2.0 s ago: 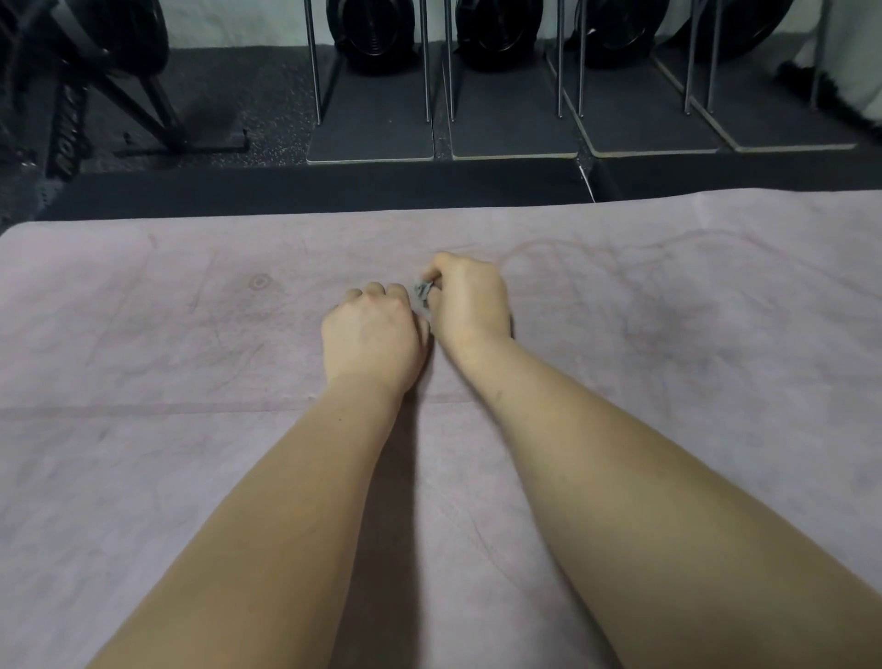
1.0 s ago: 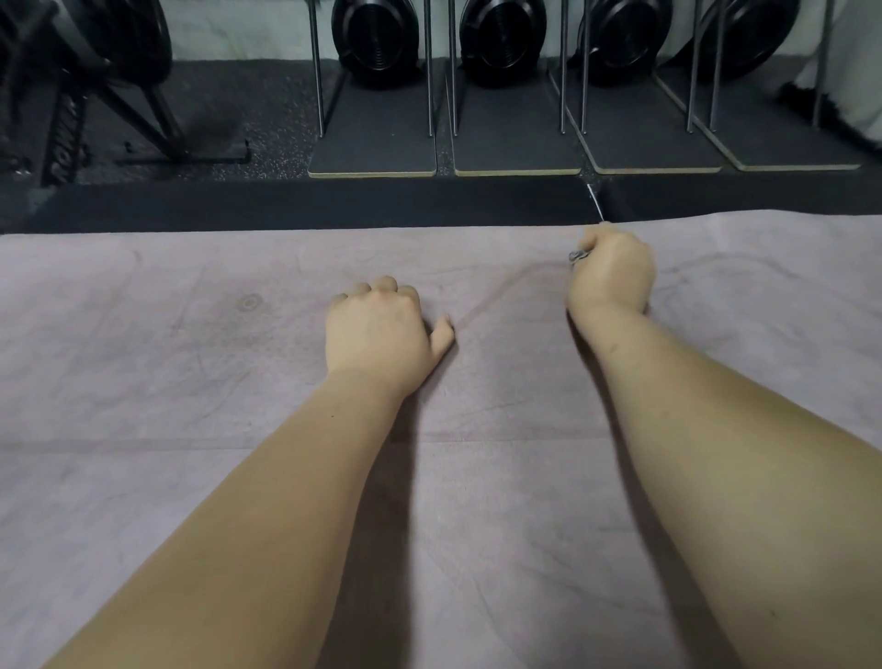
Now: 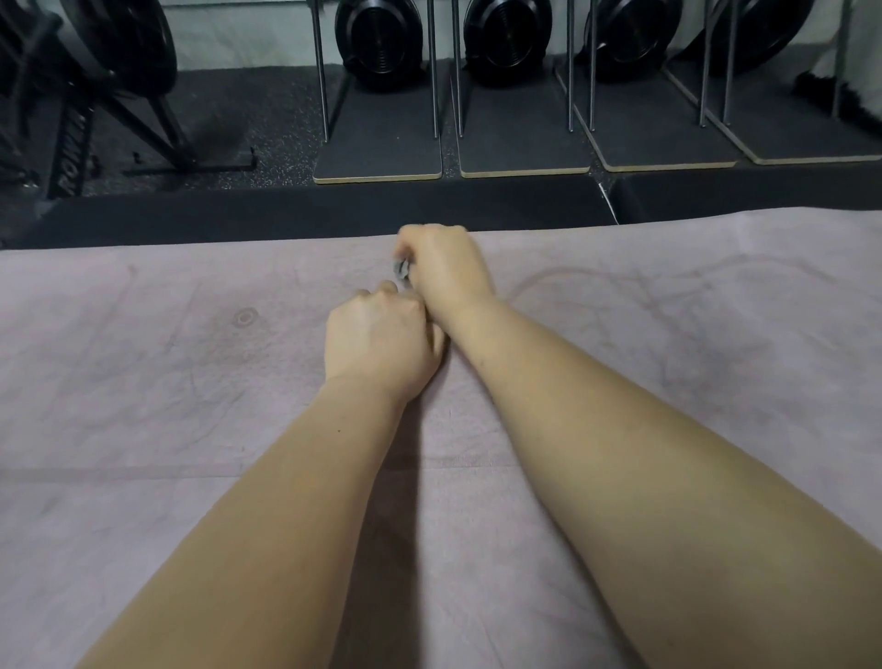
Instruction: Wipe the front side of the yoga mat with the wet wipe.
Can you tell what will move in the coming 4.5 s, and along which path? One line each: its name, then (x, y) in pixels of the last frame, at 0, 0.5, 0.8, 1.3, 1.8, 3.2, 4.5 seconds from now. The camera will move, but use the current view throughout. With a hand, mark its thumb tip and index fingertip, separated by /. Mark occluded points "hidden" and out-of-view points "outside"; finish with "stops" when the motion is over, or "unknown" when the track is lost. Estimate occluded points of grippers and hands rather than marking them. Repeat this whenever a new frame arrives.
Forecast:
crumpled gray wet wipe: (402, 272) (544, 226) (438, 265) (586, 244) (531, 250) (559, 286) (556, 301)
left hand: (423, 312)/(404, 324) (433, 310)/(417, 320) (441, 318)/(418, 333) (462, 315)/(439, 316) (578, 365)/(553, 344) (580, 364)/(554, 346) (588, 367)/(550, 339)
right hand: (431, 278)/(408, 271) (566, 241)/(543, 228) (456, 274)/(440, 262) (600, 249)/(588, 249) (549, 260)/(526, 250) (577, 290)/(556, 279) (576, 309)/(566, 307)

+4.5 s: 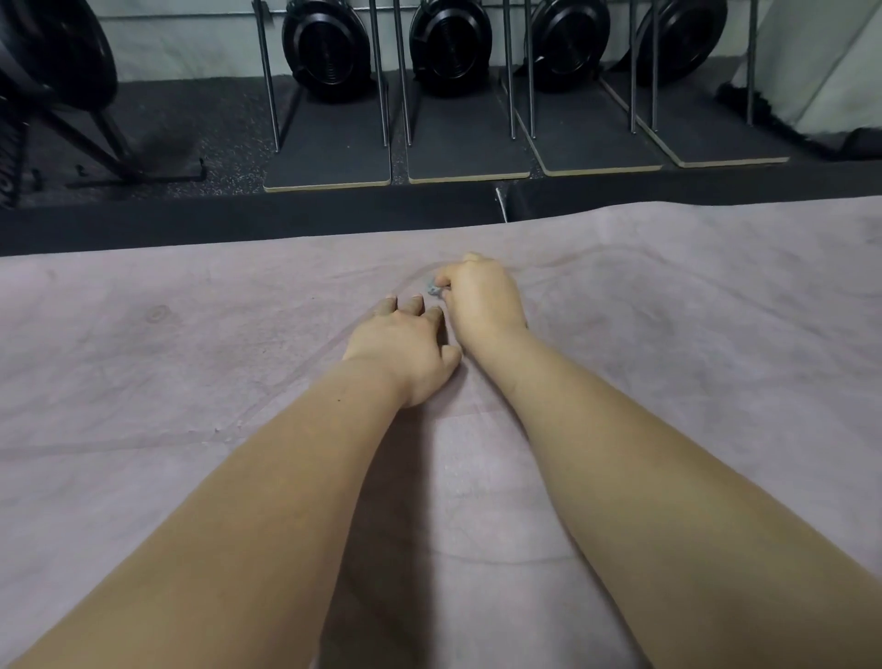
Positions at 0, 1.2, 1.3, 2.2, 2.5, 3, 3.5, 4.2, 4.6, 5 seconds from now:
crumpled gray wet wipe: (436, 290) (531, 286) (475, 302) (434, 331) (580, 305) (450, 347) (601, 318) (472, 318) (434, 319) (332, 372)
left hand: (448, 342)/(430, 322) (465, 385)/(430, 335) (465, 385)/(430, 335) (462, 388)/(430, 326) (465, 386)/(426, 330) (460, 391)/(414, 346) (464, 441)/(417, 374) (385, 385)/(365, 410) (304, 394)/(289, 418) (290, 428)/(316, 381)
right hand: (452, 297)/(445, 295) (553, 301)/(543, 294) (491, 308)/(484, 306) (453, 343)/(445, 341) (597, 307)/(612, 302) (468, 353)/(458, 353) (628, 330)/(622, 325) (494, 329)/(486, 319) (452, 326)/(458, 317) (356, 384)/(337, 377)

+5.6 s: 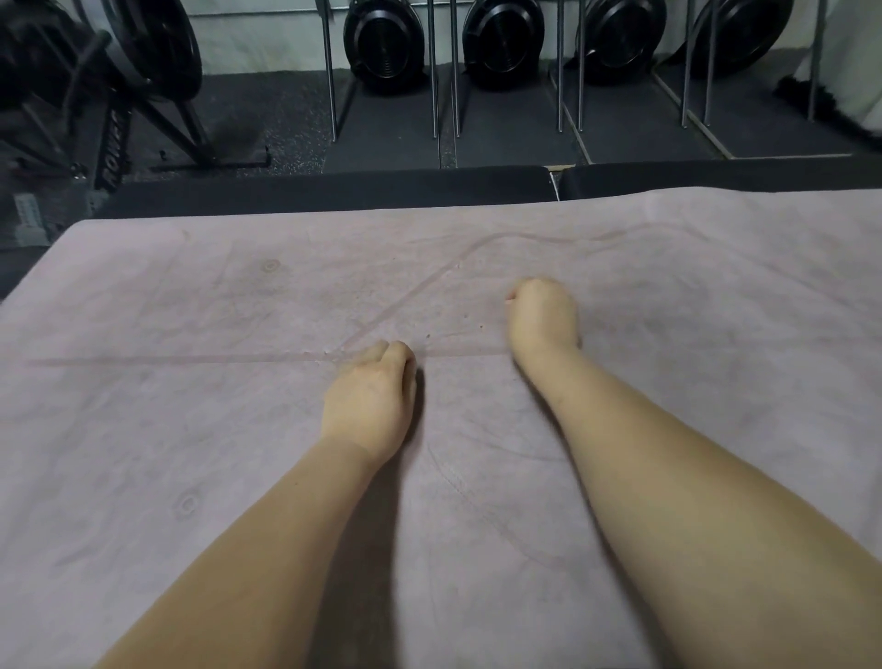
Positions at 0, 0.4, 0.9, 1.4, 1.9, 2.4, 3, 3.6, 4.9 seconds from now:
crumpled gray wet wipe: (509, 301) (486, 318) (447, 351) (595, 326) (495, 352) (479, 378) (574, 381) (615, 405) (599, 436)
left hand: (405, 366)/(401, 373) (408, 387)/(410, 383) (434, 397)/(433, 395) (426, 416)/(432, 407) (428, 415)/(429, 407) (432, 404)/(432, 398) (441, 434)/(437, 403) (439, 456)/(436, 406) (453, 476)/(434, 418)
right hand: (528, 305)/(516, 300) (497, 330)/(493, 320) (463, 352)/(452, 347) (623, 341)/(614, 340) (513, 369)/(508, 359) (497, 380)/(488, 376) (593, 391)/(587, 385) (639, 416)/(632, 407) (615, 456)/(619, 445)

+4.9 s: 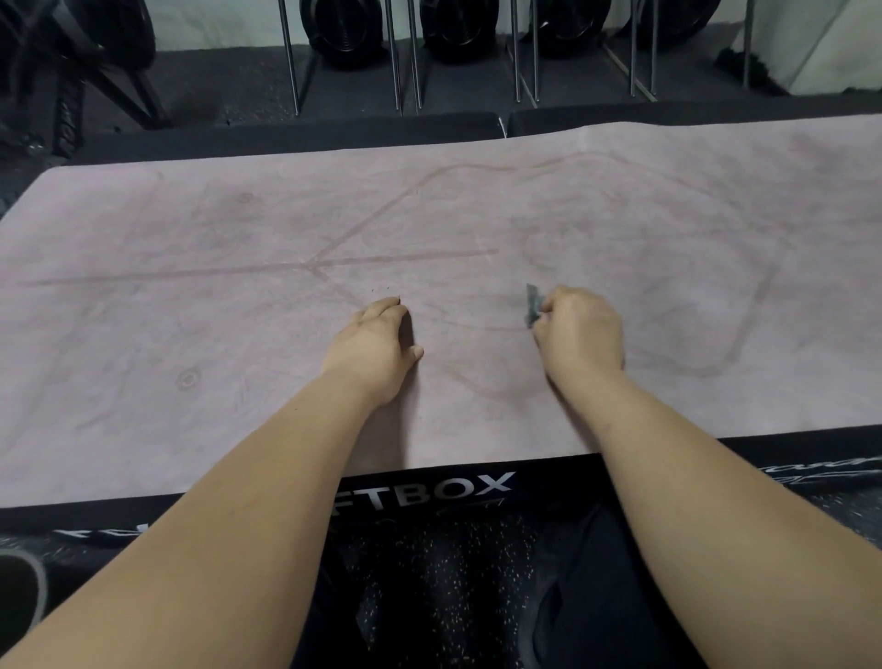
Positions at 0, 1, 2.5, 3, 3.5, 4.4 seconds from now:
crumpled gray wet wipe: (533, 306) (517, 320) (491, 352) (433, 405) (543, 382) (461, 431)
left hand: (415, 344)/(398, 304) (427, 363)/(419, 328) (418, 368)/(417, 328) (422, 404)/(432, 377) (432, 403)/(429, 357) (446, 419)/(437, 370)
right hand: (545, 319)/(550, 313) (548, 314)/(541, 302) (498, 363)/(498, 361) (437, 420)/(430, 406) (558, 399)/(547, 393) (464, 450)/(459, 433)

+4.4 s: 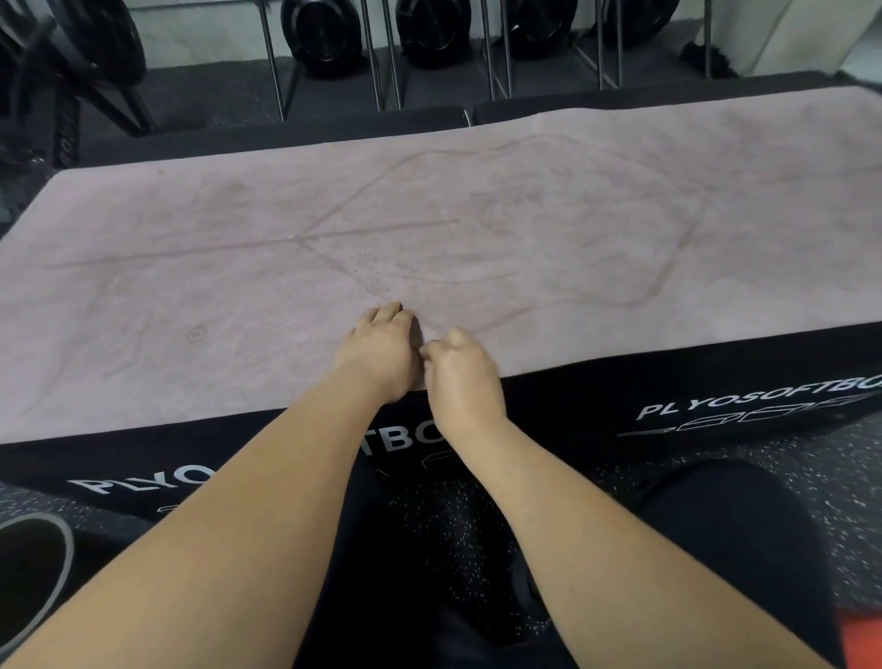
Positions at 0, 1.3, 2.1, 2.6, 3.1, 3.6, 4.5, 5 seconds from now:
crumpled gray wet wipe: (425, 355) (614, 311) (622, 289) (550, 285) (540, 272) (624, 238) (630, 222) (562, 234)
left hand: (415, 353)/(407, 316) (531, 322)/(495, 297) (526, 321)/(495, 300) (506, 296)/(487, 288) (504, 277)/(486, 276) (496, 275)/(486, 274) (486, 279)/(480, 277) (490, 279)/(481, 276)
right hand: (427, 369)/(423, 357) (630, 323)/(616, 317) (640, 296)/(624, 299) (567, 303)/(566, 298) (557, 285)/(546, 281) (637, 245)/(634, 244) (644, 232)/(635, 227) (574, 238)/(560, 235)

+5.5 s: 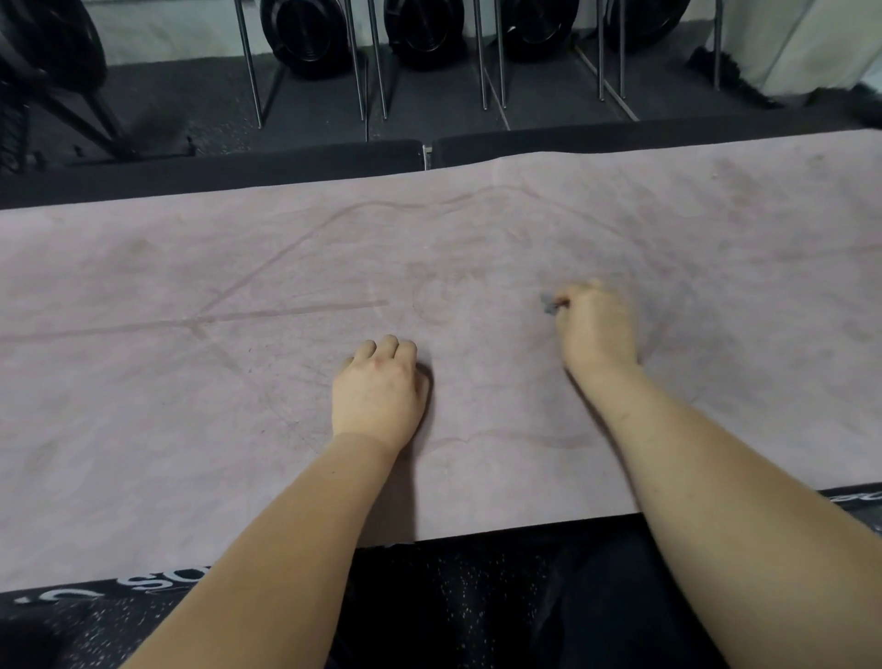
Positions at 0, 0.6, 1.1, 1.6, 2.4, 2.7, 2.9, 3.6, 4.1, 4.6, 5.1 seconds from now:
crumpled gray wet wipe: (551, 303) (472, 302) (416, 308) (529, 255) (436, 255) (467, 240) (534, 213) (533, 195) (433, 205) (435, 200) (507, 165)
left hand: (404, 380)/(397, 378) (403, 342)/(391, 336) (399, 310)/(399, 307) (396, 299)/(395, 293) (404, 294)/(397, 295) (399, 286)/(395, 288) (401, 276)/(397, 272) (404, 269)/(401, 267) (402, 265)/(398, 261) (403, 251)/(403, 239) (408, 251)/(405, 246)
right hand: (566, 315)/(557, 309) (483, 320)/(481, 315) (426, 308)/(424, 313) (543, 259)/(531, 258) (449, 261)/(436, 261) (480, 250)/(474, 249) (551, 222)/(538, 224) (553, 205)/(541, 203) (451, 212)/(442, 208) (451, 200)/(441, 196) (528, 177)/(519, 173)

